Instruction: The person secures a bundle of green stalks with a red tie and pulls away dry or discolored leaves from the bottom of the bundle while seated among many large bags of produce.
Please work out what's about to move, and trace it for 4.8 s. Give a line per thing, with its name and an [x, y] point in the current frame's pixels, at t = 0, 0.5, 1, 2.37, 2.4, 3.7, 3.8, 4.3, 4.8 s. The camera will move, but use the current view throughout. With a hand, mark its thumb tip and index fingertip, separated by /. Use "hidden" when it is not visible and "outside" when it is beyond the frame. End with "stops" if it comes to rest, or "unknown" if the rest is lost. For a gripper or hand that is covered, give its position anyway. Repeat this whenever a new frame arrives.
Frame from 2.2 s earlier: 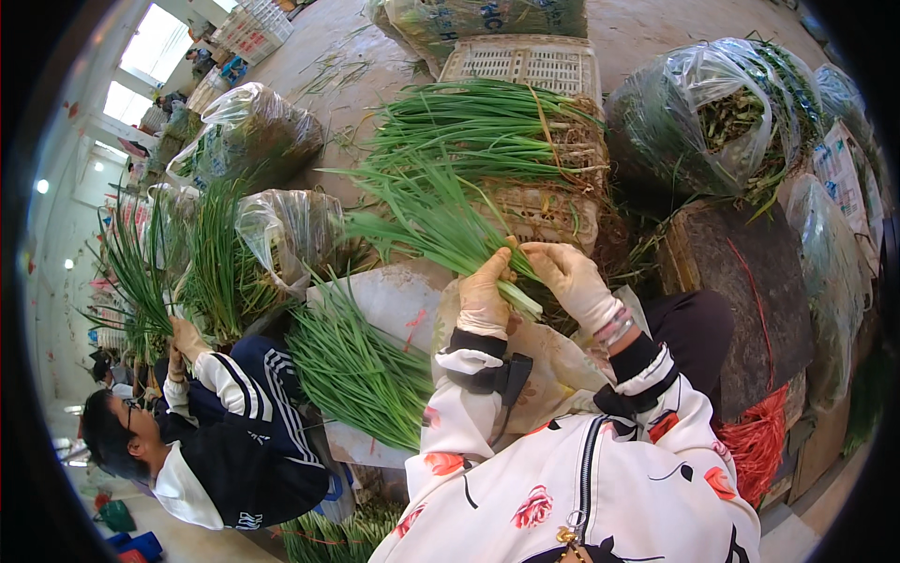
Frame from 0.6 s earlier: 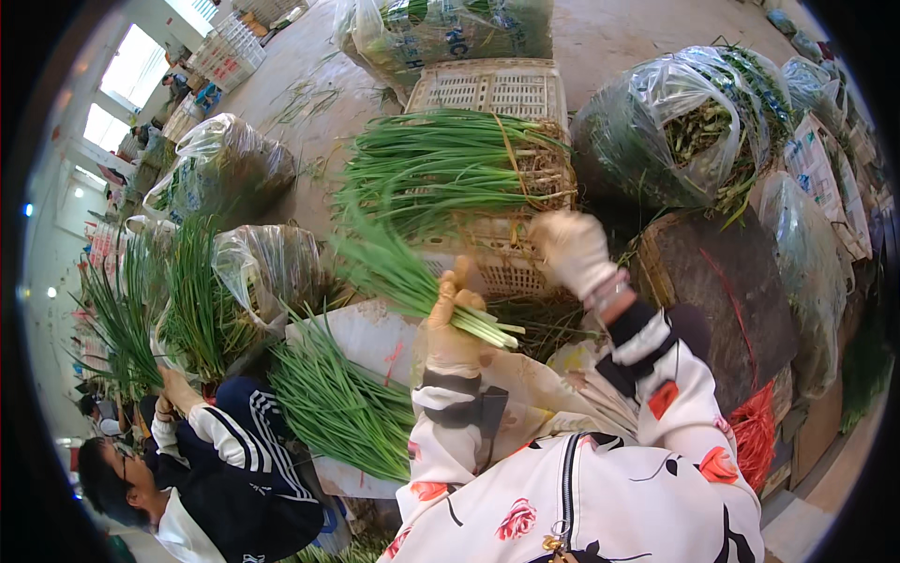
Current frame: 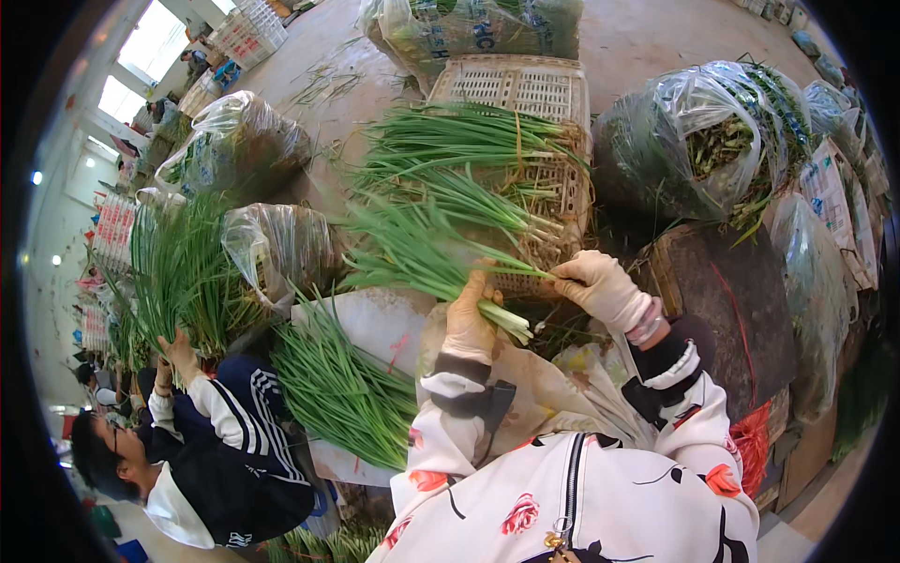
green stalk: [471, 249] [406, 290] [411, 321] [437, 280] [435, 281] hidden hidden hidden hidden
green stalk: hidden hidden hidden hidden hidden [452, 252] [426, 275] [427, 265] [453, 286]
left hand: [477, 274]/[477, 265] [490, 272]/[488, 262] [478, 274]/[469, 263] [491, 272]/[487, 262] [490, 273]/[485, 262] [467, 270]/[467, 261] [472, 270]/[471, 262] [494, 281]/[480, 259] [487, 279]/[470, 261]
right hand: [557, 282]/[557, 275] [527, 299]/[527, 296] [581, 258]/[588, 258] [537, 282]/[533, 285] [540, 281]/[535, 284] [559, 265]/[544, 249] [552, 288]/[538, 275] [529, 295]/[526, 297] [615, 289]/[611, 289]

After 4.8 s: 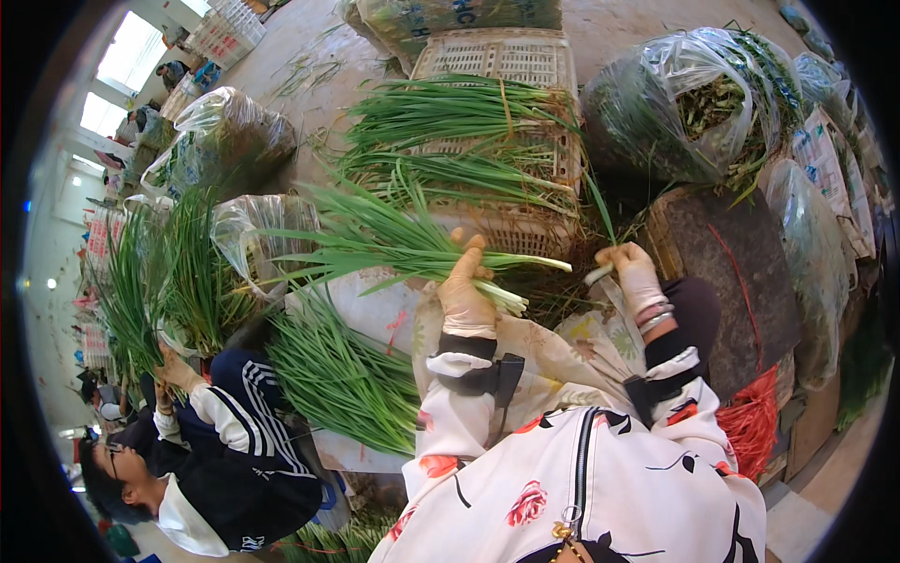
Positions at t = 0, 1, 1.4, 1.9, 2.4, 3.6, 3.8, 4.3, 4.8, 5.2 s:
bunch of green stalks: [415, 249] [434, 234] [433, 240] [446, 237] [451, 212] [404, 262] [397, 258] [428, 237] stops
green stalk: [450, 256] [472, 233] [477, 245] [472, 204] hidden hidden hidden hidden hidden hidden
green stalk: hidden hidden hidden hidden hidden [464, 163] [484, 146] [450, 231] [454, 236] [457, 238]
left hand: [484, 247]/[466, 230] [492, 249]/[481, 233] [477, 248]/[466, 231] [489, 249]/[481, 230] [530, 265]/[514, 236] [430, 277]/[425, 240] [451, 260]/[443, 242] [487, 237]/[484, 230] [499, 247]/[486, 233] [491, 247]/[477, 235]
right hand: [616, 254]/[611, 255] [547, 245]/[545, 249] [581, 271]/[582, 246] [545, 265]/[538, 245] [508, 251]/[498, 239] [568, 164]/[569, 161] [599, 147]/[597, 140] [559, 269]/[551, 259] [530, 259]/[527, 266] [540, 257]/[533, 264]

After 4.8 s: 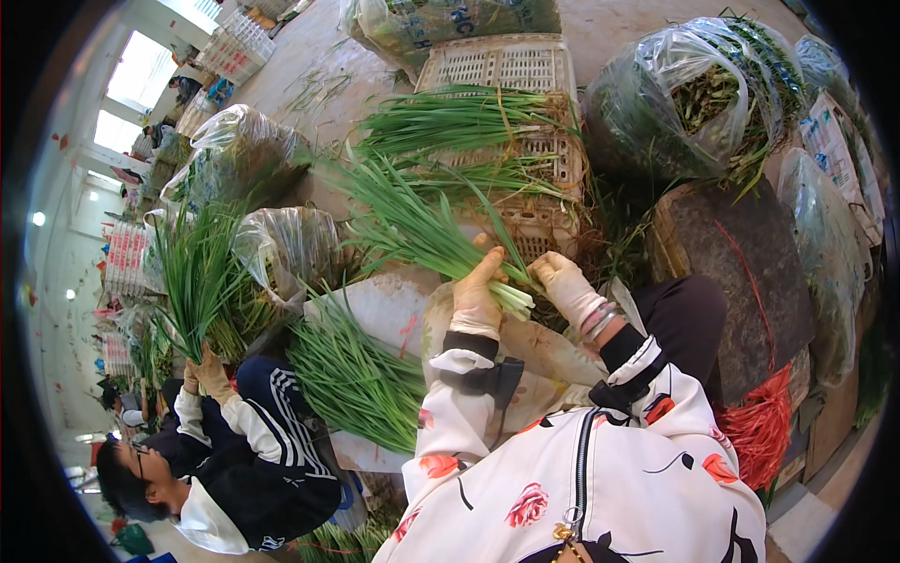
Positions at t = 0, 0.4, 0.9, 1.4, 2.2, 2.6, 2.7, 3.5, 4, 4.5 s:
bunch of green stalks: [433, 242] [433, 242] [432, 250] [450, 238] [442, 240] [446, 240] [443, 245] [442, 231] [458, 235] [461, 227]
green stalk: [457, 243] [461, 245] [470, 250] [473, 234] [469, 240] [488, 249] [484, 252] [488, 247] [482, 232] [497, 241]
left hand: [499, 253]/[488, 240] [492, 253]/[481, 242] [488, 249]/[477, 239] [505, 257]/[492, 237] [496, 256]/[493, 246] [498, 256]/[500, 248] [496, 254]/[499, 248] [508, 255]/[489, 231] [514, 253]/[502, 233] [529, 263]/[509, 234]
right hand: [532, 263]/[530, 270] [542, 261]/[536, 268] [542, 279]/[542, 252] [536, 281]/[530, 281] [538, 286]/[541, 283] [574, 281]/[572, 270] [556, 283]/[556, 266] [606, 242]/[597, 251] [552, 280]/[547, 272] [551, 280]/[547, 292]

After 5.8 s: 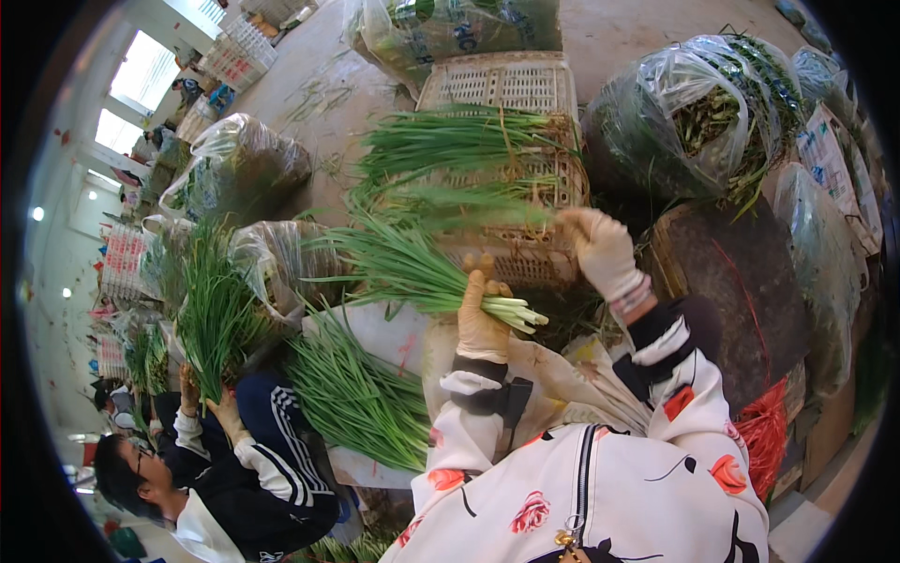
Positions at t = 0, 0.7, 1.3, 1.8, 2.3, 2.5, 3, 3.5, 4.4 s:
bunch of green stalks: [422, 274] [434, 271] [444, 259] [454, 254] [443, 260] [436, 264] [447, 261] [441, 269] [459, 258]
green stalk: [471, 215] [475, 273] [478, 257] [497, 270] [495, 283] [484, 279] [478, 259] [474, 263] hidden
left hand: [475, 271]/[472, 257] [495, 275]/[497, 272] [507, 277]/[505, 269] [521, 280]/[511, 278] [505, 278]/[493, 273] [500, 274]/[489, 268] [505, 278]/[511, 267] [510, 282]/[508, 272] [523, 289]/[523, 276]
right hand: [570, 223]/[569, 213] [618, 242]/[610, 245] [544, 298]/[541, 294] [612, 238]/[611, 227] [596, 316]/[595, 318] [621, 306]/[628, 296] [543, 310]/[542, 311] [545, 305]/[539, 294] [544, 295]/[542, 294]

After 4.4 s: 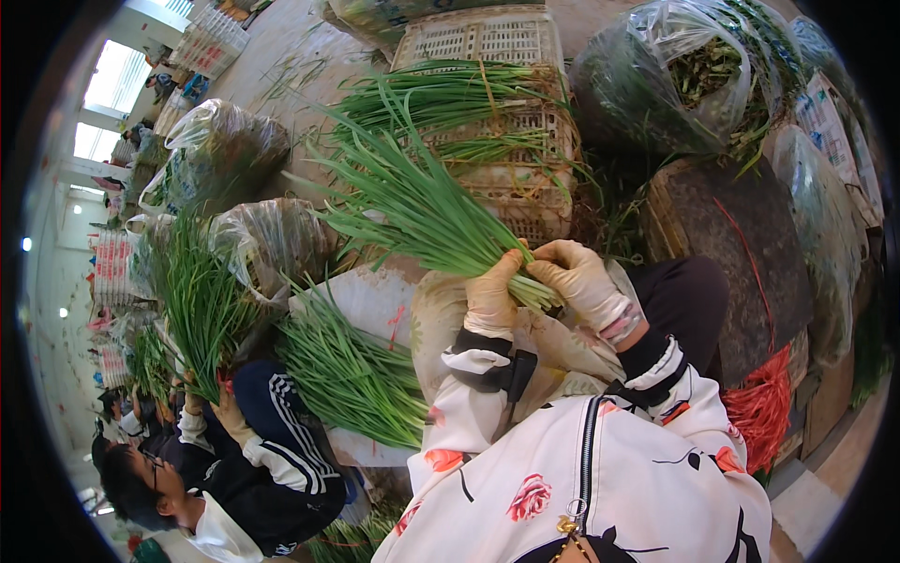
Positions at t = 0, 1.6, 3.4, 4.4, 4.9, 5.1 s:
bunch of green stalks: [443, 225] [384, 255] [428, 243] [397, 255] [421, 243] [431, 238]
green stalk: [471, 149] [437, 157] [469, 247] hidden hidden hidden
green stalk: hidden hidden [483, 156] [490, 143] [474, 243] [483, 241]
left hand: [514, 253]/[513, 240] [455, 285]/[449, 263] [510, 246]/[501, 240] [461, 272]/[455, 251] [506, 249]/[495, 241] [509, 247]/[498, 240]
right hand: [537, 259]/[535, 258] [530, 141]/[528, 130] [620, 223]/[626, 206] [588, 153]/[589, 155] [613, 229]/[610, 231] [596, 227]/[595, 209]

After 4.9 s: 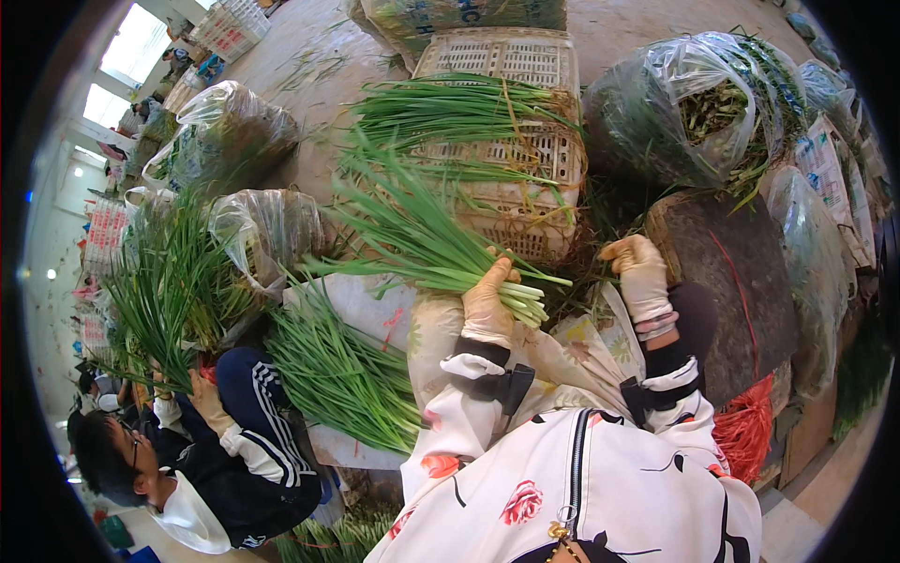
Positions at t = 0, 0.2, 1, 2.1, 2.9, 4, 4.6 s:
bunch of green stalks: [429, 246] [439, 243] [418, 254] [468, 236] [486, 236] [483, 251] [465, 253]
green stalk: [471, 173] [471, 173] [455, 164] [487, 232] hidden hidden hidden
dry yellow leaves: [534, 208] [534, 208] [534, 208] [534, 208] hidden hidden [707, 172]
left hand: [510, 261]/[499, 252] [513, 259]/[504, 252] [429, 270]/[452, 240] [517, 270]/[529, 250] [525, 329]/[530, 292] [479, 346]/[508, 327] [455, 360]/[488, 341]
right hand: [613, 251]/[609, 253] [598, 246]/[599, 230] [549, 164]/[550, 157] [552, 306]/[545, 289] [544, 273]/[564, 198] [590, 266]/[597, 211] [767, 155]/[754, 142]

